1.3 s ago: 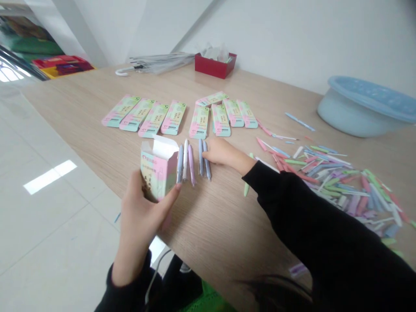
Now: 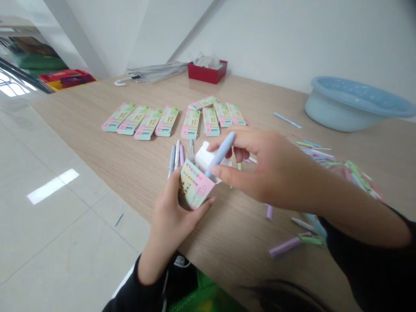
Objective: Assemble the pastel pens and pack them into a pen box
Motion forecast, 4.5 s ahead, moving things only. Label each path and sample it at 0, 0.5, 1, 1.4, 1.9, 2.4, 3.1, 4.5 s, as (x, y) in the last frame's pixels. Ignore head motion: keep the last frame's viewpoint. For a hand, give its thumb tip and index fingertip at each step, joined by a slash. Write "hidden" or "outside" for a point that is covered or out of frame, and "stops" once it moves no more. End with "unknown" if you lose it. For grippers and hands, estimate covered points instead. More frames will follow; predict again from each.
pastel pen box: (196, 182) (124, 174) (132, 175) (139, 169) (153, 164) (191, 170) (195, 173) (199, 193)
light blue pen: (220, 154) hidden hidden hidden hidden hidden hidden (194, 193)
white pen: (177, 154) (177, 154) (175, 159) (178, 157) (184, 133) (243, 50) (209, 142) (196, 188)
left hand: (210, 196)/(192, 171) (152, 181)/(127, 174) (149, 176)/(133, 176) (154, 173)/(137, 174) (166, 175)/(148, 167) (202, 183)/(182, 162) (208, 186)/(187, 164) (208, 204)/(179, 176)
right hand: (220, 162)/(218, 163) (204, 155)/(198, 158) (179, 155)/(178, 158) (178, 158)/(179, 159) (185, 137)/(191, 141) (221, 98)/(221, 108) (209, 151)/(212, 155) (209, 187)/(218, 194)

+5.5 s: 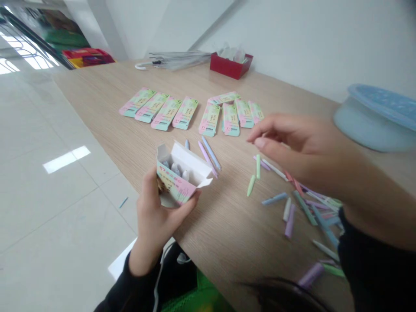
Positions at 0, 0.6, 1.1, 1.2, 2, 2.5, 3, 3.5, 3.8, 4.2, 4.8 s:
pastel pen box: (178, 179) (187, 186) (196, 198) (198, 199) (247, 225) (248, 208) (299, 241) (317, 259) (324, 263) (310, 254) (315, 258)
white pen: (175, 168) (190, 182) (194, 198) (195, 198) hidden hidden hidden hidden hidden hidden hidden
light blue pen: (180, 172) (195, 188) (200, 206) (200, 208) hidden hidden hidden hidden hidden hidden hidden
white pen: (187, 175) (203, 190) (210, 203) (209, 207) hidden hidden hidden hidden hidden hidden hidden
light blue pen: (211, 153) (210, 151) (213, 147) (220, 142) (312, 183) hidden hidden hidden hidden hidden hidden
left hand: (196, 190)/(170, 167) (195, 196)/(172, 167) (203, 209)/(173, 177) (207, 210)/(179, 176) (241, 229)/(243, 196) (257, 230)/(239, 185) (297, 252)/(292, 211) (305, 263)/(325, 254) (304, 263)/(329, 254) (305, 263)/(296, 215) (303, 260)/(314, 241)
right hand: (255, 145)/(245, 151) (211, 161)/(219, 166) (217, 154)/(220, 164) (224, 148)/(225, 158) (278, 199)/(265, 186) (324, 244)/(319, 190) (329, 255)/(363, 255) (340, 273)/(328, 263) (349, 271)/(367, 236) (336, 274)/(316, 238) (345, 264)/(334, 238)

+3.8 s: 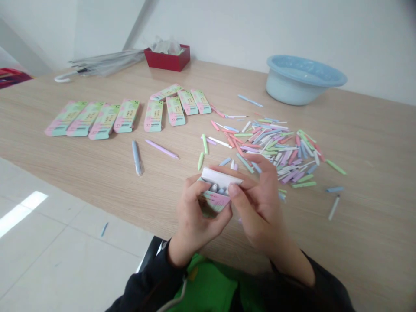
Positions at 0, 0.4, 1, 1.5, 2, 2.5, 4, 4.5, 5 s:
pastel pen box: (218, 192) (210, 191) (212, 192) (214, 194) (216, 196) (211, 194) (205, 195) (51, 164) (176, 128)
left hand: (225, 202)/(212, 184) (227, 202)/(196, 168) (225, 200)/(197, 179) (223, 203)/(210, 185) (225, 205)/(208, 181) (230, 204)/(198, 172) (226, 204)/(217, 183) (71, 133)/(53, 119) (184, 100)/(178, 92)
right hand: (229, 190)/(226, 163) (217, 194)/(200, 177) (225, 187)/(211, 173) (219, 193)/(211, 176) (222, 197)/(205, 180) (216, 195)/(197, 181) (211, 202)/(206, 201) unknown

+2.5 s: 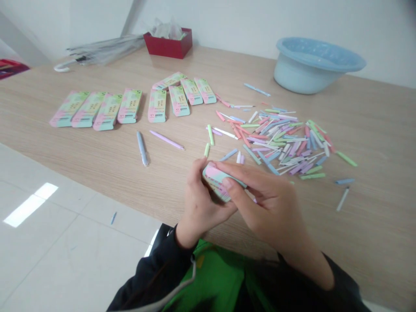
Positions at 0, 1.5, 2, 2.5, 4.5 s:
pastel pen box: (221, 182) (214, 183) (59, 152) (182, 116) hidden
left hand: (239, 193)/(208, 159) (236, 192)/(228, 171) (75, 121)/(56, 106) (190, 84)/(183, 77) (169, 143)/(178, 148)
right hand: (227, 183)/(208, 168) (221, 190)/(217, 189) unknown

